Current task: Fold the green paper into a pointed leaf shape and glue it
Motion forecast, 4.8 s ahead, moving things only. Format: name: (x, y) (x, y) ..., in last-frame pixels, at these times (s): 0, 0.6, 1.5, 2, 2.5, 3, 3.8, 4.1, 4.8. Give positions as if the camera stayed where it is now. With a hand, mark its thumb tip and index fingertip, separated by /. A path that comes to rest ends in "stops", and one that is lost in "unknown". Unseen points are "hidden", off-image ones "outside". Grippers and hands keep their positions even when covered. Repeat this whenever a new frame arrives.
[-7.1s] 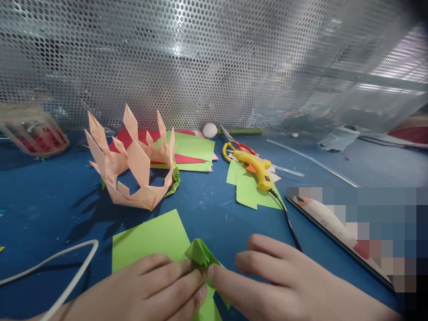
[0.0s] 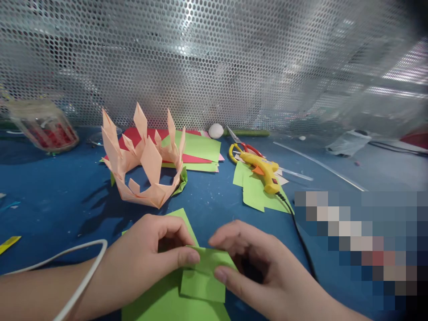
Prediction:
folded green paper: (205, 272) (203, 260) (191, 265) (198, 254) (200, 254) (198, 261) (201, 266) (199, 273) (205, 279)
left hand: (200, 258)/(190, 264) (196, 250)/(189, 250) (189, 254)/(167, 274) (196, 241)/(181, 254) (198, 233)/(194, 257) (194, 264)/(177, 273) (198, 239)/(188, 271) (195, 236)/(175, 271) (186, 263)/(190, 278)
right hand: (221, 265)/(207, 251) (209, 259)/(197, 260) (220, 280)/(196, 261) (211, 246)/(190, 240) (211, 244)/(190, 235) (207, 253)/(187, 257) (212, 253)/(193, 258) (213, 256)/(206, 297) (214, 272)/(203, 283)

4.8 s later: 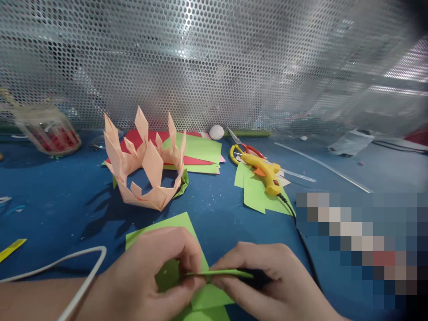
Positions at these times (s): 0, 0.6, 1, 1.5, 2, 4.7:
folded green paper: (207, 282) (202, 267) (201, 263) (204, 265) (211, 263) (209, 280)
left hand: (189, 266)/(192, 281) (190, 251)/(225, 257) (171, 257)/(228, 249) (176, 258)/(207, 273) (197, 289)/(207, 282) (204, 293)/(205, 303)
right hand: (216, 275)/(205, 286) (215, 286)/(212, 246) (222, 266)/(209, 259) (251, 248)/(233, 261) (226, 269)/(229, 254) (225, 252)/(210, 246)

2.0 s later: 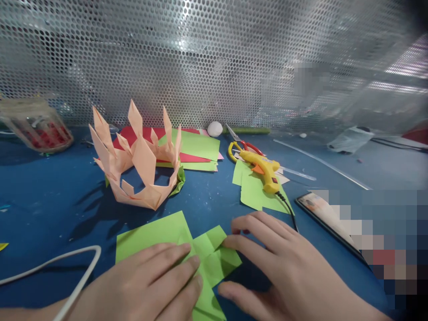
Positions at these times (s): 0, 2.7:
folded green paper: (206, 266) (204, 282)
left hand: (190, 295)/(201, 286) (196, 301)/(199, 308)
right hand: (222, 272)/(225, 255) (222, 252)/(206, 246)

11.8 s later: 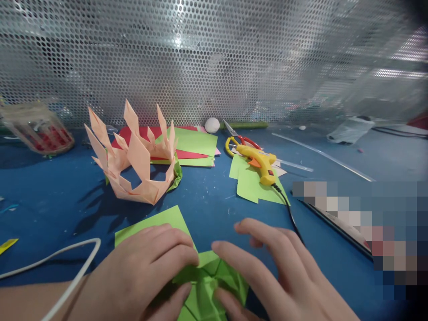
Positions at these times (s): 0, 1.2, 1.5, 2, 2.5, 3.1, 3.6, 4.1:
folded green paper: (207, 286) (199, 277) (201, 262) (202, 269) (203, 270) stops
left hand: (183, 276)/(203, 270) (188, 260)/(184, 273) (161, 273)/(198, 268) unknown
right hand: (231, 268)/(218, 249) (219, 265)/(207, 258) (229, 256)/(224, 272) (261, 294)/(226, 287) (241, 300)/(240, 298) (239, 313)/(214, 301) (250, 283)/(228, 292) (220, 291)/(213, 281)

